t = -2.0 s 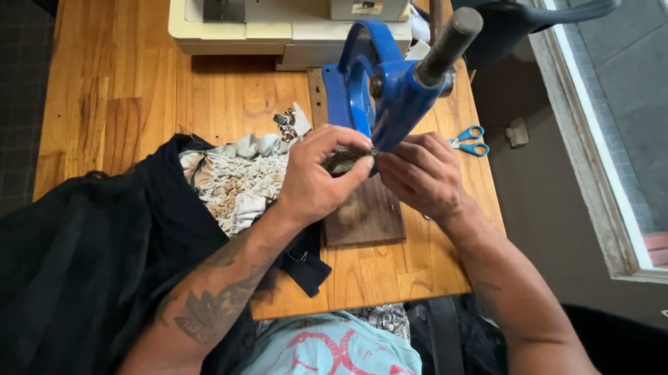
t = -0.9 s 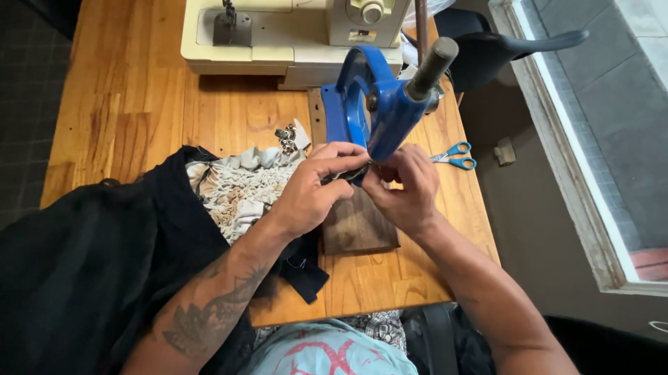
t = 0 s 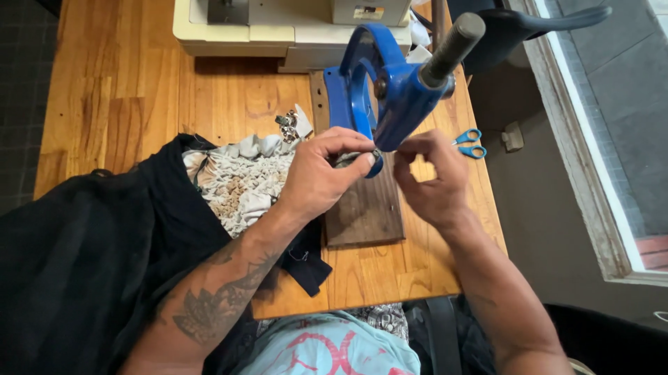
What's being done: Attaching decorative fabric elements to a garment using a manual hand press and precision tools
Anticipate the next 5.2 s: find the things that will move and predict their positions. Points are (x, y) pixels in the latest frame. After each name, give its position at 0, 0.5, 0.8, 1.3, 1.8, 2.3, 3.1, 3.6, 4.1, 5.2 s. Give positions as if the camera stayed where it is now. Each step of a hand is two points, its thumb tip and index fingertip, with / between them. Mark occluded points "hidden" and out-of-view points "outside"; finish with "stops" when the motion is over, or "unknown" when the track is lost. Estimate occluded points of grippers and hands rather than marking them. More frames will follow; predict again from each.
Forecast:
small silver scissors: hidden (418, 199) (423, 196) (467, 144) (425, 129) (418, 133) (417, 134) (401, 194) (404, 190) (383, 193)
right hand: (400, 152)/(399, 149) (425, 206)/(432, 203) (429, 207)/(434, 205) (440, 150)/(433, 145) (407, 134)/(407, 132) (401, 131)/(401, 135) (395, 137)/(397, 139) (389, 197)/(379, 176) (393, 176)/(383, 173) (378, 209)/(373, 170)

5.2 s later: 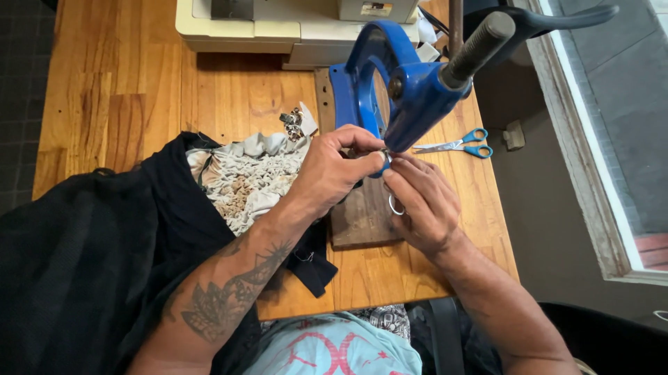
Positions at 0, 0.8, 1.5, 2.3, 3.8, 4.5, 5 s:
small silver scissors: (395, 196) (403, 197) (428, 156) (414, 202) (430, 176) (412, 172) (413, 170)
right hand: (390, 213)/(384, 172) (397, 173)/(394, 166) (427, 152)/(418, 150) (417, 211)/(412, 202) (440, 192)/(422, 180) (425, 181)/(411, 183) (426, 181)/(411, 180)

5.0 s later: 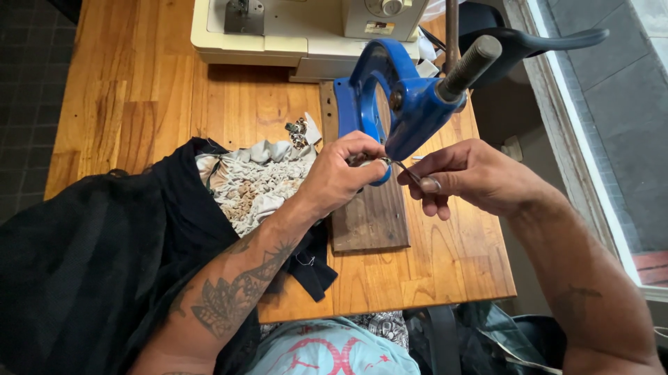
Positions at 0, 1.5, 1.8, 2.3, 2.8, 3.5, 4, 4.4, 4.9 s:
small silver scissors: (412, 177) (409, 178) (408, 179) (403, 187) (399, 184) (393, 188) (399, 185) (408, 191) (406, 189)
right hand: (424, 188)/(410, 187) (419, 190)/(407, 189) (419, 196)/(405, 186) (408, 206)/(399, 189) (406, 205)/(395, 186) (391, 206)/(387, 184) (409, 199)/(389, 178) (428, 202)/(401, 189) (418, 195)/(397, 182)

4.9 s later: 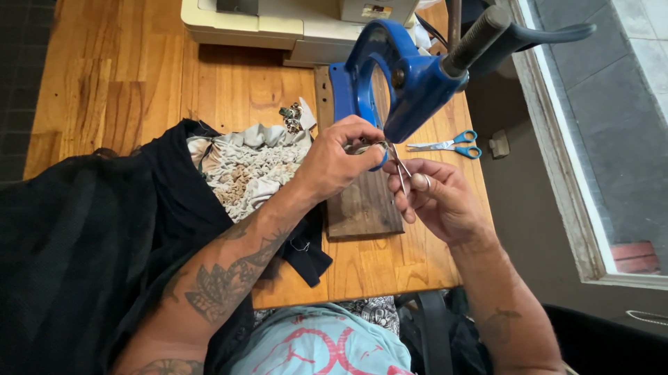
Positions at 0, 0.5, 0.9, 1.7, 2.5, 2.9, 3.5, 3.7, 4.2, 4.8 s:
green and cream ruffled garment: (250, 174) (249, 173) (252, 173) (253, 173) (256, 170) (255, 167) (248, 167) (250, 165) (256, 164) (258, 162)
small silver scissors: (403, 174) (394, 168) (419, 171) (415, 198) stops
left hand: (382, 154)/(387, 140) (382, 151)/(386, 140) (384, 155)/(387, 142) (385, 152)/(386, 142) (382, 151)/(387, 144) (382, 150)/(388, 142) (348, 152)/(367, 142) (354, 151)/(380, 139) (382, 151)/(388, 145) (385, 141)/(385, 145)
right hand: (415, 179)/(394, 167) (394, 182)/(388, 161) (417, 187)/(423, 181) (396, 155)/(389, 149) (395, 152)/(391, 152) (395, 146)/(392, 150) (398, 150)/(389, 145) (400, 148)/(387, 145) (403, 152)/(390, 148) (395, 148)/(390, 145)

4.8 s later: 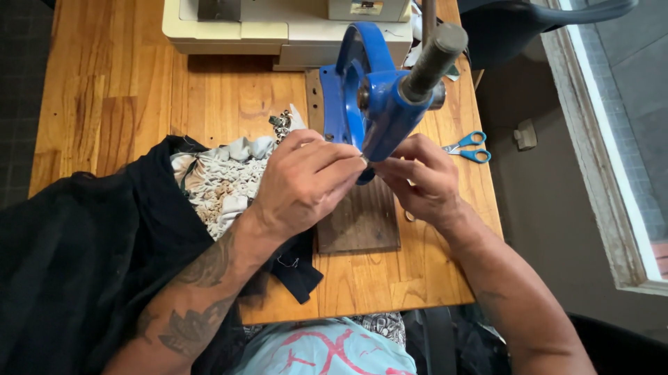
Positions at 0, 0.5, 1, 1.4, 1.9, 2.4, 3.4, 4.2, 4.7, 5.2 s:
metal lever of the blue hand press: (429, 19) (429, 19) (429, 19) (429, 19) (429, 19) (429, 19) (430, 9) (536, 90) (507, 117) (489, 209)
left hand: (363, 161)/(364, 165) (360, 162)/(359, 165) (360, 163)/(358, 157) (359, 165)/(360, 164) (359, 168)/(357, 166) (357, 169)/(358, 154) (363, 167)/(364, 156) (364, 170)/(365, 157) (357, 170)/(349, 166) (363, 178)/(356, 156)
right hand: (380, 164)/(374, 162) (379, 163)/(373, 164) (381, 169)/(372, 164) (379, 168)/(372, 164) (381, 169)/(373, 166) (385, 173)/(376, 167) outside outside/(610, 71) outside unknown

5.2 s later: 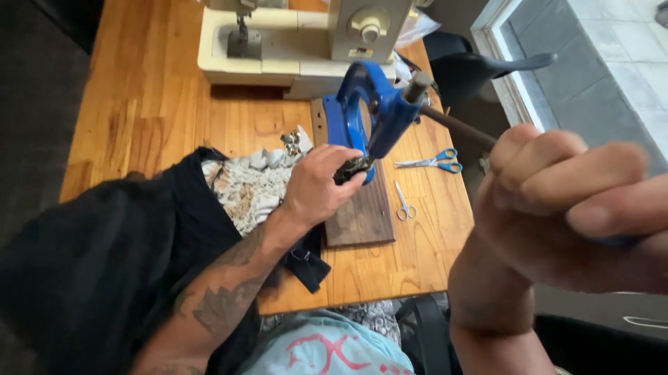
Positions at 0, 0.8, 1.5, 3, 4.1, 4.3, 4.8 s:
green and cream ruffled garment: (255, 194) (254, 199) (252, 199) (276, 246) (326, 285) (311, 282) (302, 276)
metal lever of the blue hand press: (461, 128) (458, 153) (443, 28) (405, 63) (405, 63) (405, 63) hidden
left hand: (365, 176)/(359, 158) (364, 176)/(359, 159) (362, 177)/(360, 160) (288, 228)/(292, 243) (302, 288)/(307, 244) (306, 265)/(307, 254) (295, 244)/(297, 247)
right hand: (652, 254)/(582, 225) (650, 278)/(573, 253) outside (339, 220)/(332, 223) (383, 296)/(386, 260) (358, 274)/(357, 237) (368, 247)/(364, 239)

